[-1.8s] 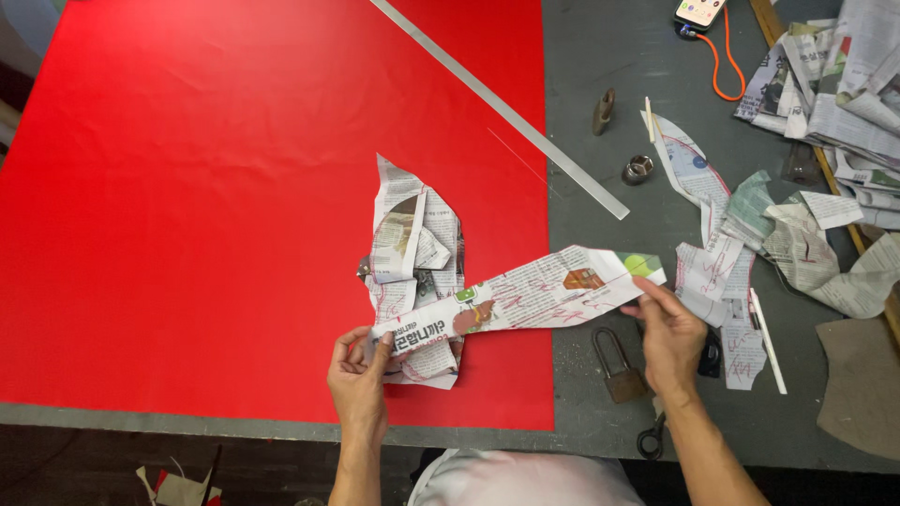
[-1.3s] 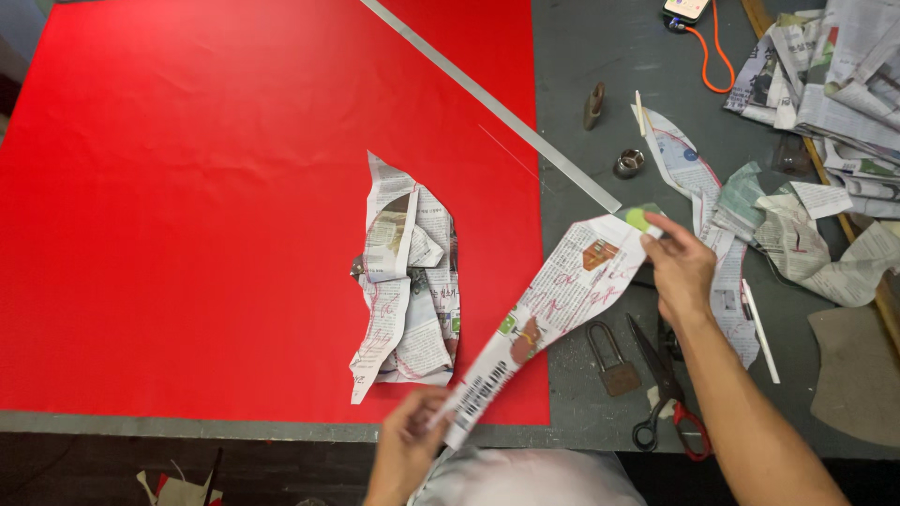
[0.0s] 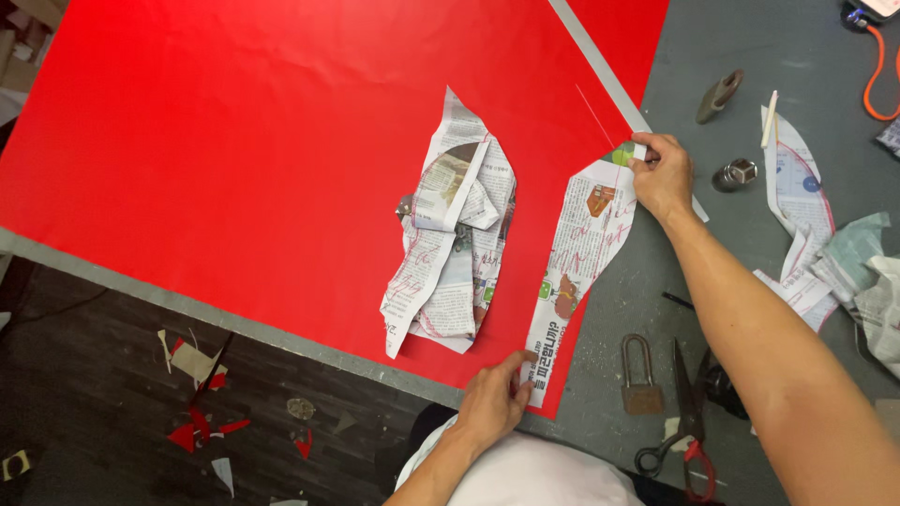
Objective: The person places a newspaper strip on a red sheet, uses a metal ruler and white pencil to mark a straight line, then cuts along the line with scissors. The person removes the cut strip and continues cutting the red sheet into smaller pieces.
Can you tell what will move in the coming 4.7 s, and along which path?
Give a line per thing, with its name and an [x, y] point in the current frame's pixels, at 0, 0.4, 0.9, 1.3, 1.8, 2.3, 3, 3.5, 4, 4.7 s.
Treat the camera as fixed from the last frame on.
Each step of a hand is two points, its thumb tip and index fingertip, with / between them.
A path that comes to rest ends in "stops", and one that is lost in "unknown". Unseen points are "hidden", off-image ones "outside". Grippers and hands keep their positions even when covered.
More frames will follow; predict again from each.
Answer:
long newspaper pattern strip: [574, 270] [573, 267] [587, 263] [524, 246] [543, 250] stops
left hand: [529, 387]/[533, 358] [528, 386]/[527, 337] [492, 359]/[492, 328] [420, 143]/[416, 135] [581, 121]/[596, 103] [505, 342]/[535, 309] [482, 383]/[534, 306] [483, 382]/[541, 310] [467, 380]/[520, 301] [474, 364]/[518, 298]
right hand: [632, 162]/[634, 138] [635, 162]/[638, 128] [709, 166]/[725, 136] [632, 370]/[636, 343] [497, 367]/[489, 371] [493, 375]/[481, 381] [541, 338]/[563, 343] [538, 335]/[563, 344] [539, 334]/[563, 343] [508, 360]/[521, 361]

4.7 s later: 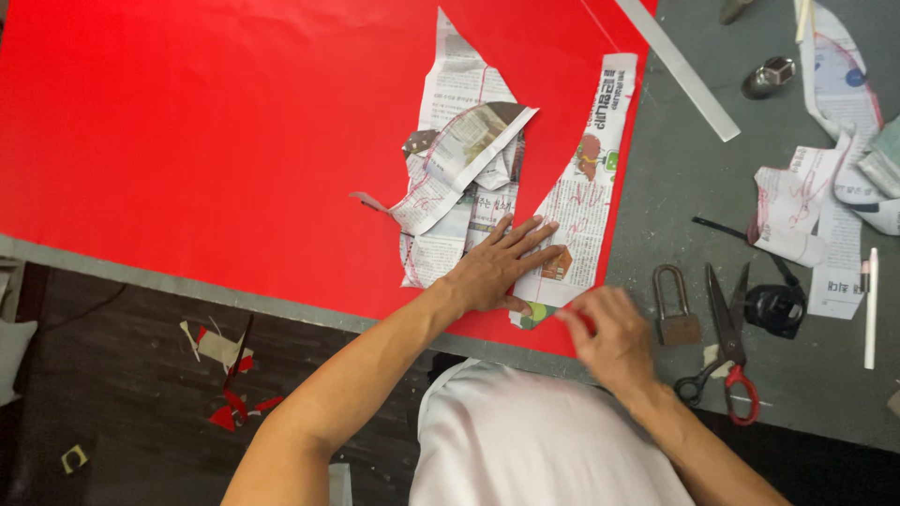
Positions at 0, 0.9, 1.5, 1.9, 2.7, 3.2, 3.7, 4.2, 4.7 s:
long-shackle padlock: [675, 306] [675, 306] [675, 306] [675, 306] [675, 306] [675, 309] [677, 311] [571, 280] [551, 275]
left hand: [523, 318]/[564, 245] [509, 333]/[559, 246] [500, 342]/[561, 242] [502, 346]/[563, 243] [502, 348]/[562, 245] [501, 351]/[562, 246] [501, 350]/[562, 246] [499, 350]/[553, 243] [500, 347]/[543, 234]
right hand: [562, 311]/[576, 311] [511, 347]/[513, 341] [580, 294]/[611, 251] [582, 294]/[633, 249] [650, 345]/[655, 313] [656, 355]/[655, 317] [668, 361]/[664, 320] [555, 322]/[563, 286] [540, 313]/[543, 275]

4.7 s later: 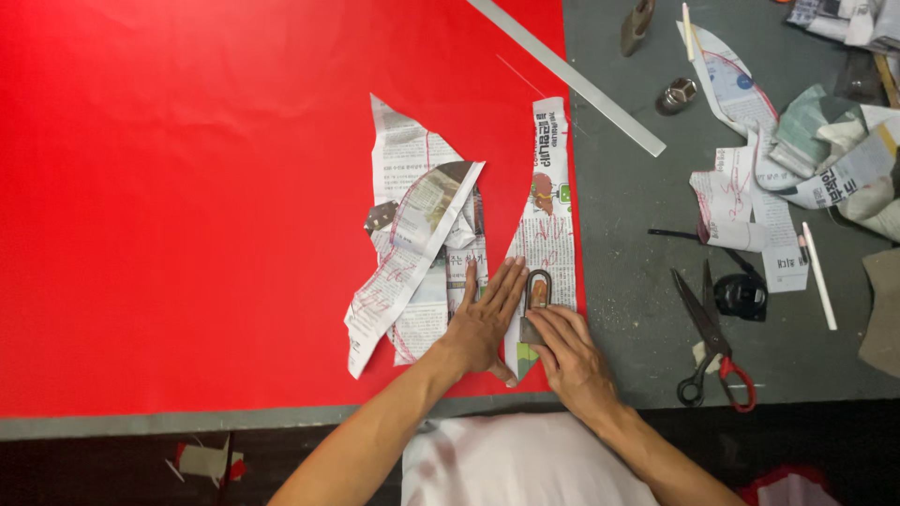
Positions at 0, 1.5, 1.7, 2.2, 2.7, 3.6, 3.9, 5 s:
long newspaper pattern strip: [546, 236] [547, 240] [544, 243] [541, 246] [536, 257] stops
long-shackle padlock: [536, 308] [550, 296] stops
shiny metal socket: [676, 96] [676, 96] [676, 96] [676, 96] [676, 96] [553, 156] [551, 140] [551, 140]
stubby brass padlock: [637, 27] [637, 27] [637, 27] [637, 27] [637, 27] [637, 27] [637, 27] [559, 212]
left hand: [505, 390]/[521, 273] [558, 127]/[560, 89] [551, 122]/[555, 98] [546, 108]/[552, 103] [549, 115]/[548, 98] [538, 122]/[538, 107] [541, 118]/[539, 102] [539, 112]/[534, 100]
right hand: [536, 348]/[531, 312] [570, 303]/[563, 259] [570, 302]/[563, 257] [568, 304]/[561, 258] [670, 152]/[696, 105] [551, 163]/[556, 113] [610, 105]/[623, 61] [556, 229]/[556, 173]

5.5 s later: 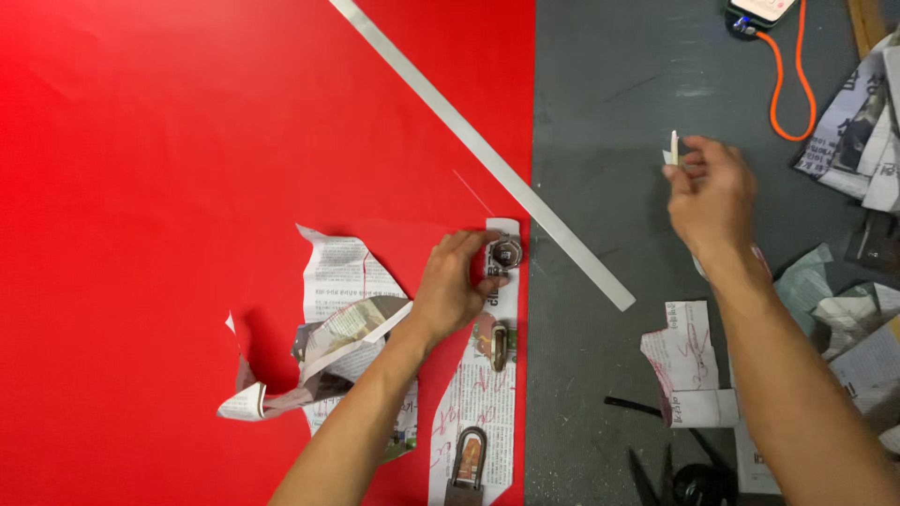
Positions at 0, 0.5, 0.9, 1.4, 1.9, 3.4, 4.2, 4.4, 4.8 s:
shiny metal socket: [505, 253] [517, 233] [525, 246] stops
short white pencil: [674, 155] [650, 204] [610, 279] [642, 266] [626, 226] [631, 220] [546, 193] [513, 189] [577, 189]
long metal ruler: [453, 121] [453, 121] [409, 70] [388, 110] [310, 195] [325, 176] [338, 176] [336, 173] [325, 179]
left hand: [503, 281]/[497, 234] [493, 259]/[505, 207] [494, 179]/[501, 134] [470, 172]/[488, 150] [462, 217]/[447, 187] [495, 213]/[465, 186] [495, 217]/[466, 194] stops
right hand: [671, 170]/[686, 146] [643, 220]/[637, 198] [586, 280]/[602, 255] [617, 269]/[627, 241] [602, 235]/[600, 208] [608, 218]/[605, 200] [551, 186]/[539, 181] [517, 179]/[502, 175] [581, 186]/[563, 183]

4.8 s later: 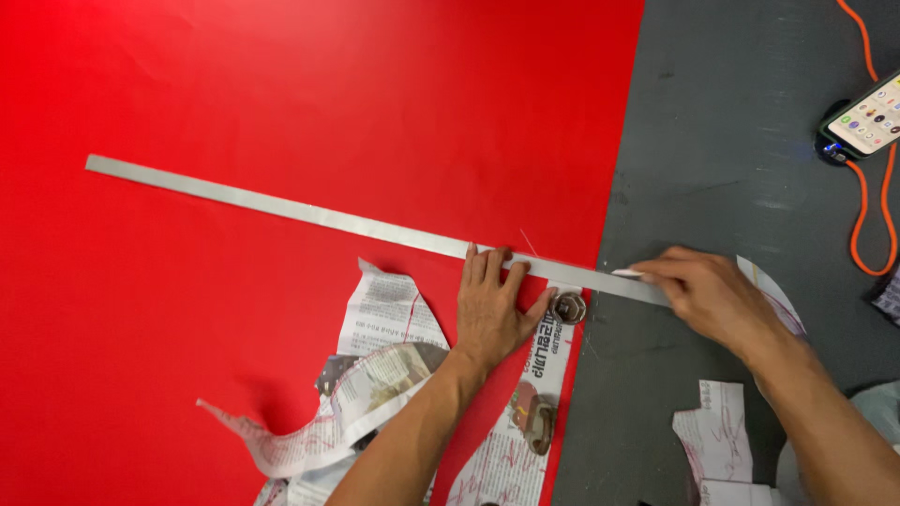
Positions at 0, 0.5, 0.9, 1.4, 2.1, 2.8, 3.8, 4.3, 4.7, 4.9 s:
short white pencil: [634, 274] [653, 294] [654, 306] outside outside outside outside stops
long metal ruler: [398, 236] [432, 272] [447, 277] [591, 338] outside outside outside stops
left hand: [550, 293]/[523, 266] [555, 318]/[540, 296] outside/[475, 493] outside outside outside outside outside outside outside
right hand: [644, 276]/[625, 269] [641, 325]/[643, 304] [663, 324]/[661, 306] outside outside outside outside stops

